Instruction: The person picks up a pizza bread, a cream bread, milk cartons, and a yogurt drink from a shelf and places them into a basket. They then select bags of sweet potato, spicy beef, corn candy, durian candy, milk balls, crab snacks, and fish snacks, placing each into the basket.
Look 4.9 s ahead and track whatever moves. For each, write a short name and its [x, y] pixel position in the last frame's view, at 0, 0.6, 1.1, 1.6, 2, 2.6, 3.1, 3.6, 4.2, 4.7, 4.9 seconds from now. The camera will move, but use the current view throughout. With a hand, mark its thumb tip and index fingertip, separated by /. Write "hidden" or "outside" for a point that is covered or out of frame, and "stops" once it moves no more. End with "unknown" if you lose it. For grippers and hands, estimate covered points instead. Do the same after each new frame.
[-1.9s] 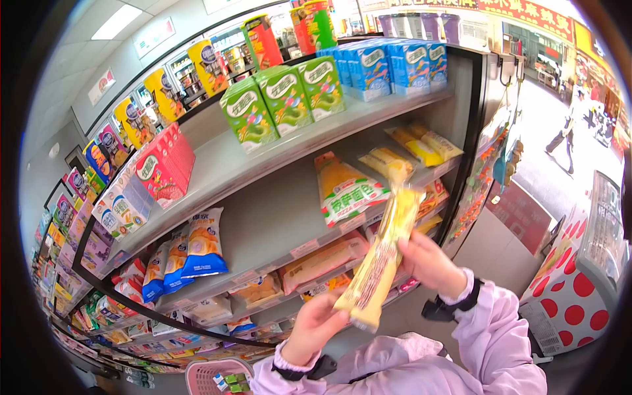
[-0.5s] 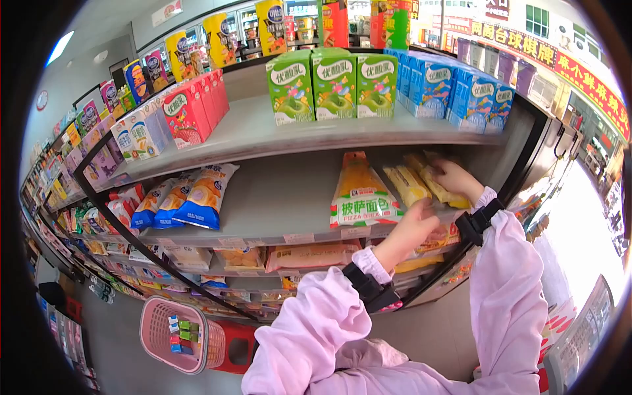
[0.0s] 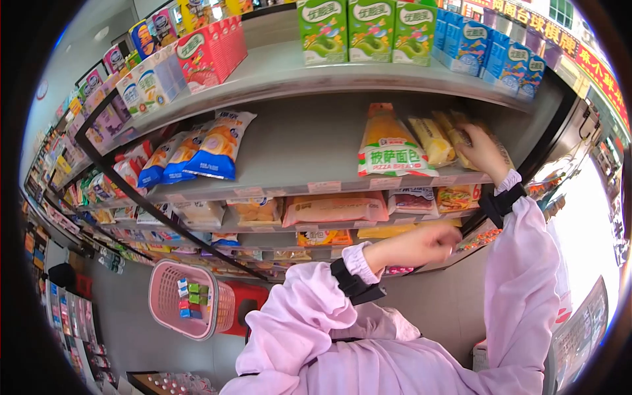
orange pork floss bread pack: [206, 304] [206, 304] [206, 304] [222, 308] [208, 309] [166, 287] [264, 228] [328, 138] stops
left hand: [447, 254]/[458, 237] [244, 289]/[250, 283] [191, 310]/[195, 313] [214, 322]/[211, 321] [201, 317]/[203, 318] [147, 311]/[146, 307] [207, 266]/[209, 269] [295, 157]/[290, 167] [277, 182]/[270, 175] [219, 299]/[217, 294] [201, 320]/[202, 317]
right hand: [458, 145]/[459, 125] [359, 247]/[356, 236] [230, 294]/[230, 289] [234, 304]/[235, 301] [227, 303]/[230, 300] [192, 315]/[191, 288] [272, 261]/[280, 208] [339, 135]/[344, 129] [337, 180]/[341, 142] [290, 310]/[285, 298] [266, 317]/[264, 307]

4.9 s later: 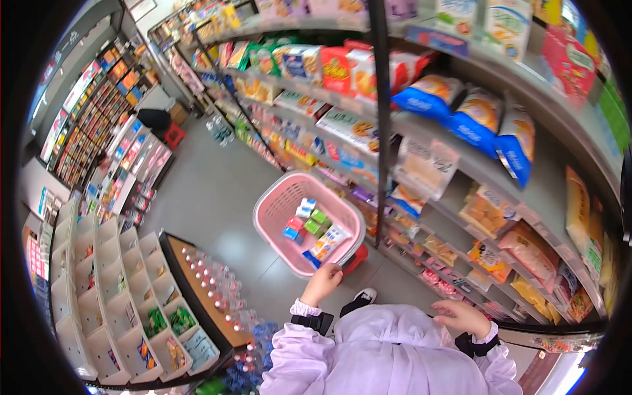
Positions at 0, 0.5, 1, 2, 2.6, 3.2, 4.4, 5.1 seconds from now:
blue and white snack bag: [326, 246] [326, 246] [327, 248] [313, 253] [462, 261] [562, 191] [552, 181] [552, 181]
left hand: [340, 274]/[341, 269] [297, 241]/[299, 239] [315, 248]/[312, 246] [297, 252]/[294, 251] [416, 311]/[410, 299] [558, 195]/[558, 191] [410, 261]/[413, 251] [320, 243]/[322, 244]
right hand: [437, 320]/[435, 307] [389, 300]/[390, 292] [386, 296]/[387, 293] [370, 294]/[369, 286] [482, 322]/[462, 275] [589, 235]/[591, 208] [473, 291]/[473, 276] [351, 261]/[349, 255]

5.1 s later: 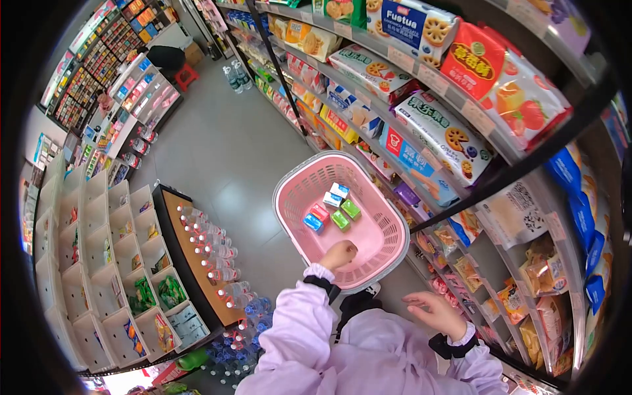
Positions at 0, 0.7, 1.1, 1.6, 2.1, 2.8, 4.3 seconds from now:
green yogurt drink carton: [341, 220] [344, 220] [367, 250] [470, 317] hidden hidden hidden
left hand: [355, 253]/[356, 253] [351, 225]/[338, 213] [363, 257]/[351, 237] [463, 318]/[463, 301] unknown
right hand: [412, 309]/[408, 298] [409, 301]/[408, 292] [396, 288]/[403, 259] [471, 341]/[492, 317] unknown

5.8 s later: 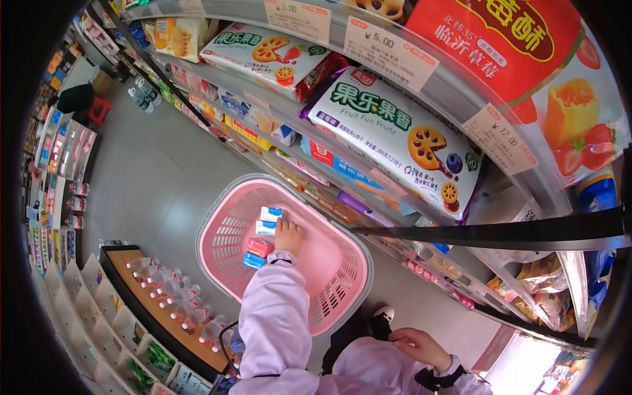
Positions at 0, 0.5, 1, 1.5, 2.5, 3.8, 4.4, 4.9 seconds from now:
green yogurt drink carton: [292, 230] [302, 278] outside hidden hidden hidden hidden hidden
left hand: [300, 233]/[295, 229] [298, 285]/[286, 273] outside/[420, 387] unknown
right hand: [398, 346]/[392, 337] [380, 354]/[374, 334] outside/[444, 381] unknown

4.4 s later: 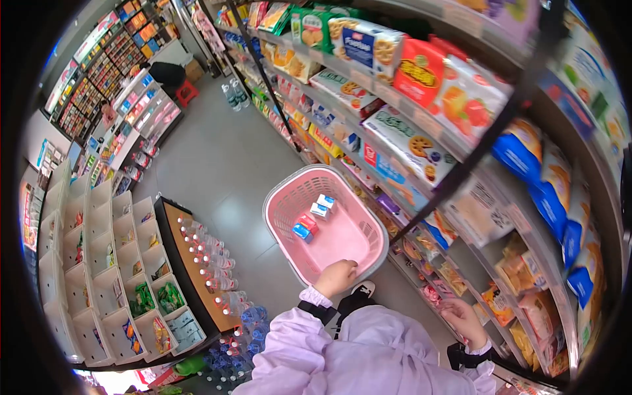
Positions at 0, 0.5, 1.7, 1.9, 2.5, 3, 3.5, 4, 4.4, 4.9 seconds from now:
white breakfast milk carton: [319, 210] [319, 207] [340, 237] [385, 258] [590, 265] hidden hidden hidden hidden hidden
left hand: [355, 273]/[355, 266] [324, 212]/[310, 205] [342, 240]/[329, 227] [373, 261]/[366, 237] [579, 324]/[616, 224] unknown
right hand: [443, 314]/[443, 302] [427, 281]/[426, 274] [412, 281]/[409, 271] [415, 287]/[419, 258] [580, 305]/[616, 265] unknown

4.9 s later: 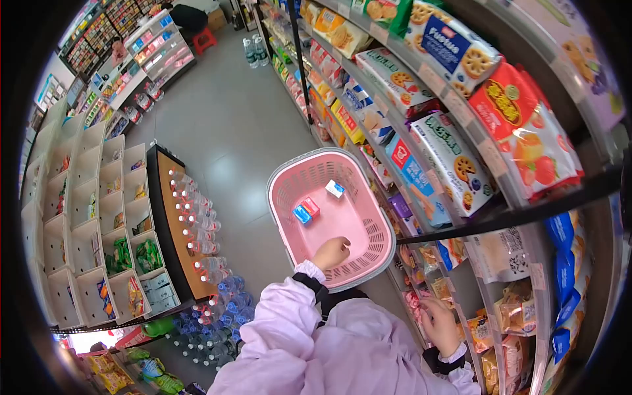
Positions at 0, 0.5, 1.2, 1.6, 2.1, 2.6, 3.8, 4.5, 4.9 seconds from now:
white and blue pure milk carton: [335, 189] [336, 188] [336, 201] [378, 245] [490, 321] hidden hidden hidden hidden
left hand: [346, 251]/[348, 244] [343, 195]/[327, 180] [340, 204]/[335, 192] [369, 252]/[367, 229] [481, 343]/[504, 312] unknown
right hand: [425, 312]/[424, 302] [415, 305]/[414, 299] [401, 297]/[400, 290] [401, 293]/[410, 270] [475, 348]/[502, 329] unknown

